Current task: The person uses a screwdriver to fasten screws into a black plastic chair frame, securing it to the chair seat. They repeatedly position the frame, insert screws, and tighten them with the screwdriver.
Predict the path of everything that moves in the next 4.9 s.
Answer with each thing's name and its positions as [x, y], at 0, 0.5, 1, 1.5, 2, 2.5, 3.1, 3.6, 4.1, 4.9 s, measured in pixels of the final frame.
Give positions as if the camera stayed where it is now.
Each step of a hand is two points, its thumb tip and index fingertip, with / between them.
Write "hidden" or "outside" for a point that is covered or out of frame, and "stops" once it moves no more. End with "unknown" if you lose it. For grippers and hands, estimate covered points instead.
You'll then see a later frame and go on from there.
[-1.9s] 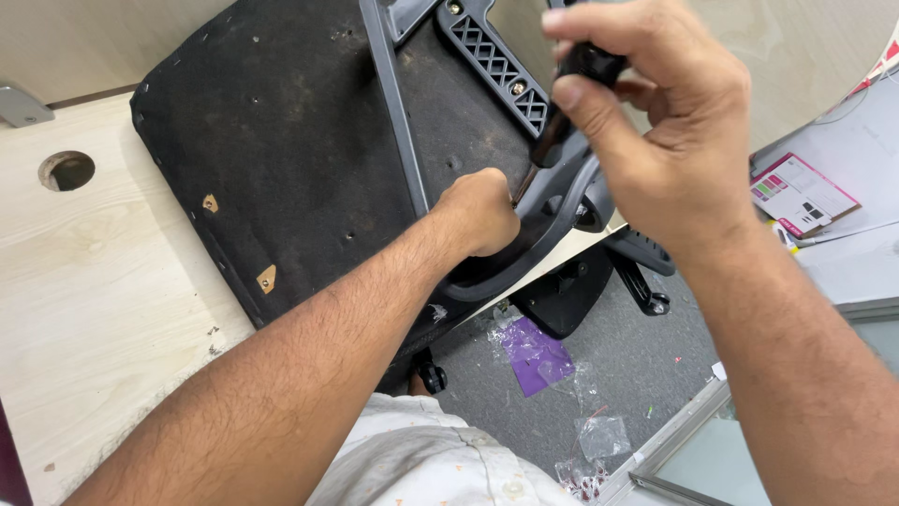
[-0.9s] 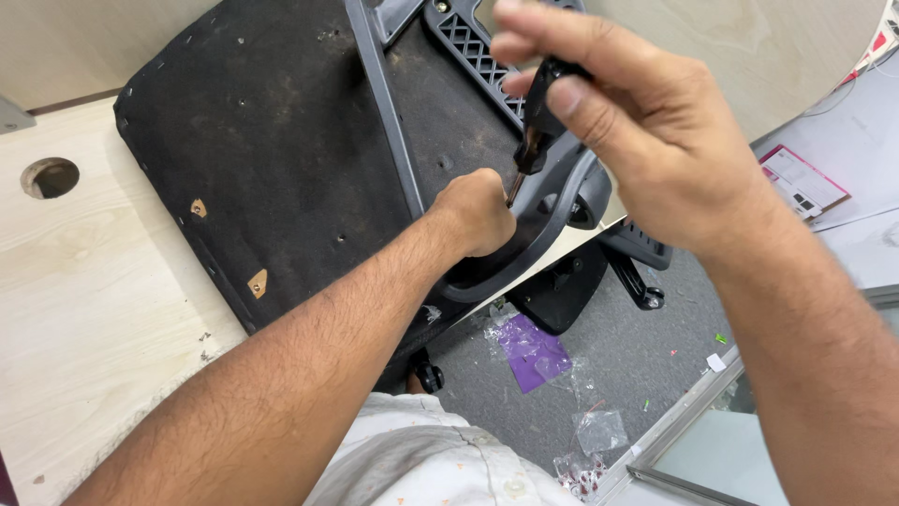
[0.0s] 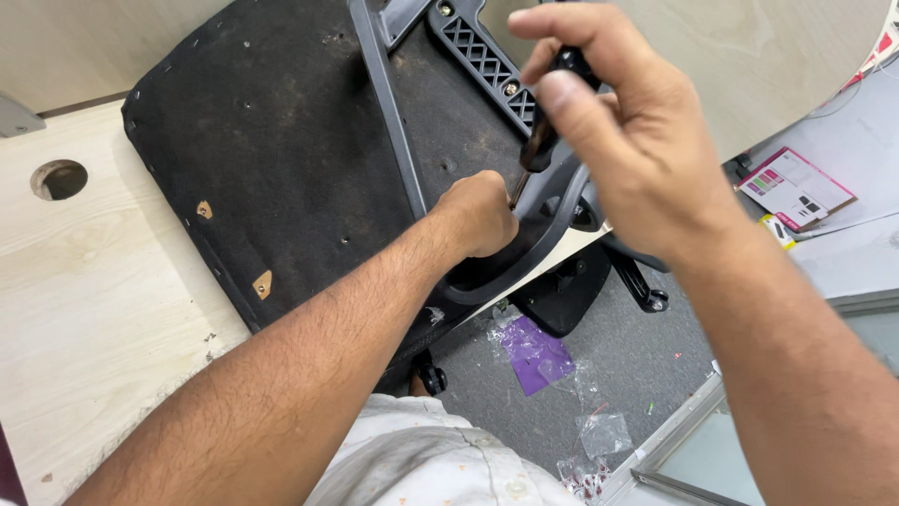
black-handled screwdriver: [545, 129] [533, 141] [551, 135] [595, 137] [586, 123] [601, 141] [612, 192] [621, 213] [575, 215] [560, 223]
black plastic armrest frame with round holes: [565, 162] [555, 168] [569, 167] [568, 143] [573, 165] [558, 115] [526, 77] [508, 57] [428, 85] [424, 69]
left hand: [499, 221]/[496, 213] [498, 220]/[499, 217] [498, 222]/[503, 217] [503, 224]/[504, 215] [508, 224]/[501, 218] [530, 202]/[525, 200] [539, 178]/[537, 183] [544, 168]/[533, 163] [522, 141]/[502, 126] [519, 125]/[513, 113]
right hand: [531, 108]/[524, 60] [552, 112]/[531, 72] [542, 105]/[532, 54] [613, 65]/[623, 51] [594, 64]/[591, 42] [632, 135]/[624, 74] [602, 192]/[627, 152] [620, 226]/[636, 193] [577, 225]/[589, 199] [563, 251]/[565, 229]

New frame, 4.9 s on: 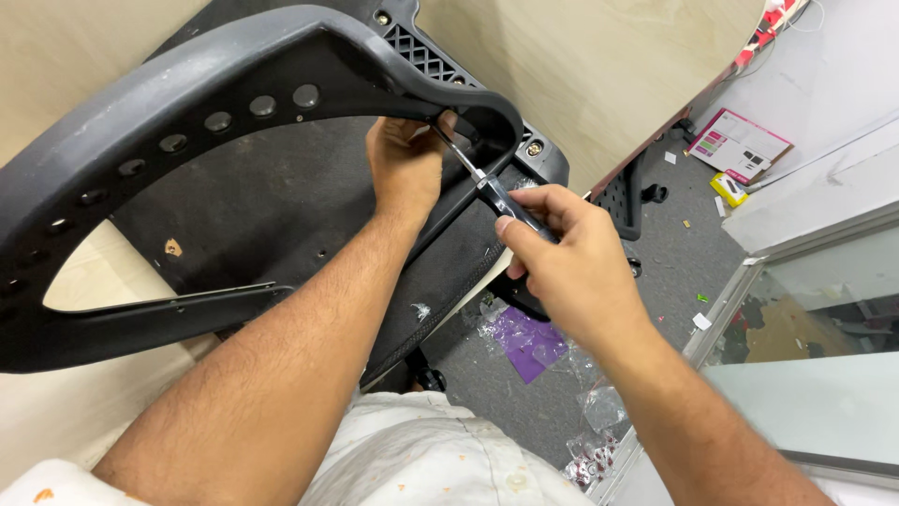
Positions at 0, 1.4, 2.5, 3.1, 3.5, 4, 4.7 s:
black-handled screwdriver: [497, 198] [483, 187] [474, 185] [472, 172] [478, 191] [501, 191] [542, 220]
black plastic armrest frame with round holes: [351, 77] [331, 70] [321, 50] [328, 56] [331, 50] [340, 35] [523, 126]
left hand: [452, 117]/[444, 106] [432, 113]/[425, 104] [427, 106]/[418, 91] [428, 107]/[421, 94] [430, 105]/[421, 94] [439, 124]/[431, 111] [489, 221]/[483, 214]
right hand: [503, 223]/[504, 205] [501, 217]/[508, 195] [493, 169]/[483, 179] [476, 180]/[482, 178] [485, 167]/[476, 191] [493, 232]/[509, 214] [484, 247]/[499, 234]

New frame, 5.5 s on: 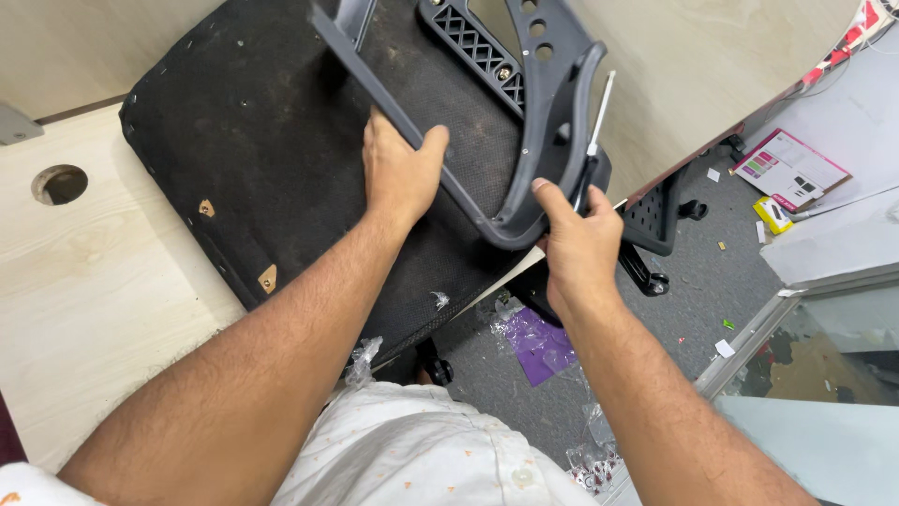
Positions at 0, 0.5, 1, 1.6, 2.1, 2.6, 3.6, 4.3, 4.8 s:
black-handled screwdriver: [590, 157] [624, 146] [562, 162] [563, 168] [564, 154] [562, 153] [609, 128] [608, 131] [566, 142]
black plastic armrest frame with round holes: [552, 84] [581, 72] [552, 84] [544, 78] [541, 81] [538, 73] [555, 85] [555, 72] [545, 63]
left hand: [443, 132]/[375, 99] [495, 71]/[405, 49] [426, 60]/[400, 39] [407, 55]/[361, 66] [410, 49]/[391, 62] [396, 60]/[389, 73] [455, 38]/[438, 41] [455, 68]/[439, 58] [412, 104]/[388, 85]
right hand: [539, 184]/[545, 184] [598, 138]/[595, 161] [519, 166]/[526, 178] [544, 168]/[533, 181] [540, 154]/[535, 171] [530, 162]/[535, 171] [584, 130]/[578, 147] [567, 147]/[573, 155] [510, 160]/[536, 155]

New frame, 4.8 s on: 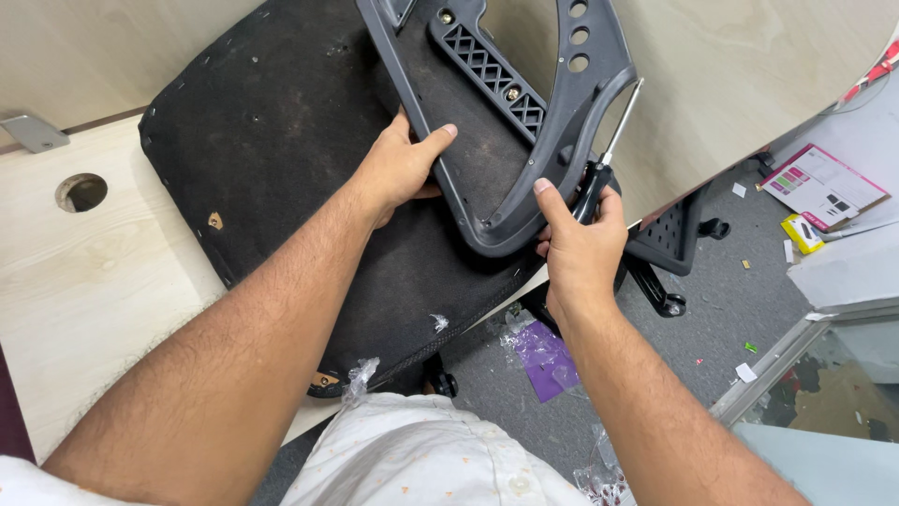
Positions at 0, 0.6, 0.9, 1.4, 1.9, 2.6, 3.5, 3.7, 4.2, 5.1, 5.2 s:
black-handled screwdriver: [601, 171] [591, 162] [588, 169] [594, 172] [590, 177] [599, 189] [601, 188] [601, 184] [613, 126] [706, 274] [732, 281]
black plastic armrest frame with round holes: [584, 91] [556, 80] [556, 86] [551, 88] [551, 96] [558, 102] [553, 107] [537, 100] [494, 91] [476, 107] [477, 108]
small silver screw: hidden [222, 334] [222, 334] [226, 338] [261, 236] hidden hidden hidden hidden [564, 225] [565, 226]
left hand: [448, 125]/[425, 103] [146, 320]/[140, 316] [213, 341]/[210, 332] [223, 348]/[217, 346] [256, 241]/[261, 234] [495, 229]/[490, 227] [495, 243]/[486, 225] [494, 247]/[485, 230] [550, 229]/[557, 217] stops
right hand: [543, 187]/[569, 182] [542, 169]/[563, 172] [535, 176]/[555, 183] [541, 177]/[564, 183] [542, 180]/[559, 192] [553, 185]/[568, 200] [547, 189]/[568, 198] [546, 190]/[568, 193] [571, 158]/[590, 144] [713, 297]/[737, 261] [729, 295]/[771, 264]

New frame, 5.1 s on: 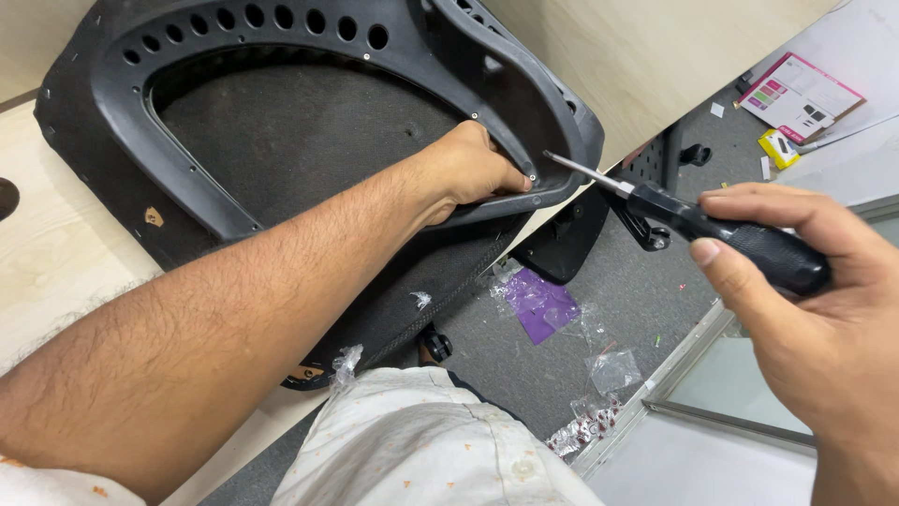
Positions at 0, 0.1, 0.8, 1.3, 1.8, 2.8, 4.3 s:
black-handled screwdriver: [688, 219] [717, 226] [670, 159] [654, 140] [576, 111] [570, 128] [590, 117]
left hand: [526, 184]/[529, 171] [525, 187]/[528, 173] [526, 179]/[526, 168] [524, 178]/[524, 164] [525, 178]/[523, 164] [519, 165]/[521, 166] [517, 167]/[514, 170]
right hand: [697, 244]/[721, 202] [715, 242]/[759, 202] [682, 174]/[752, 132] [654, 144]/[736, 87] [569, 80]/[586, 27] [585, 133]/[598, 54] [603, 81]/[606, 40]

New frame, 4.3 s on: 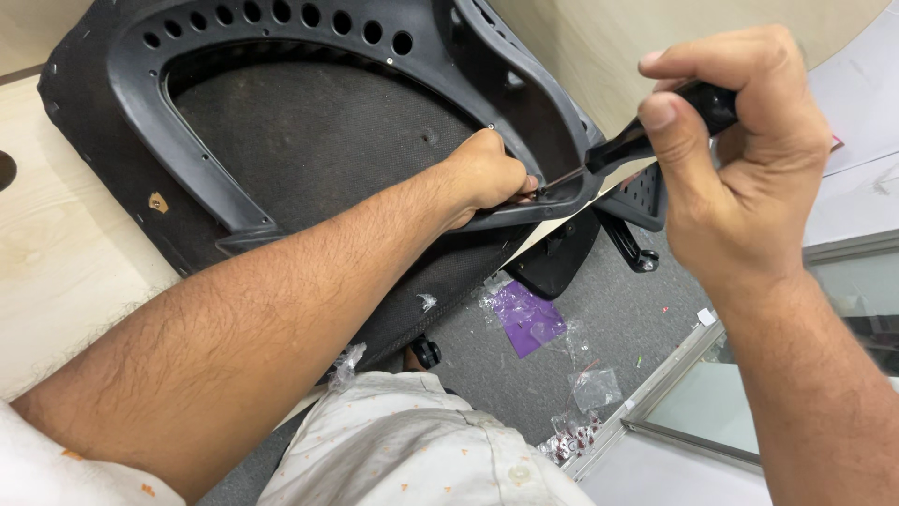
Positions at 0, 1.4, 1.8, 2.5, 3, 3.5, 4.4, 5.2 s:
black-handled screwdriver: [635, 141] [629, 139] [635, 146] [649, 130] [654, 141] [655, 150] [654, 137] [665, 165]
right hand: [654, 107]/[657, 67] [659, 119]/[665, 55] [662, 138]/[679, 70] [687, 110]/[705, 56] [679, 118]/[703, 45] [699, 96]/[714, 53] [688, 124]/[718, 69] [768, 116]/[729, 101]

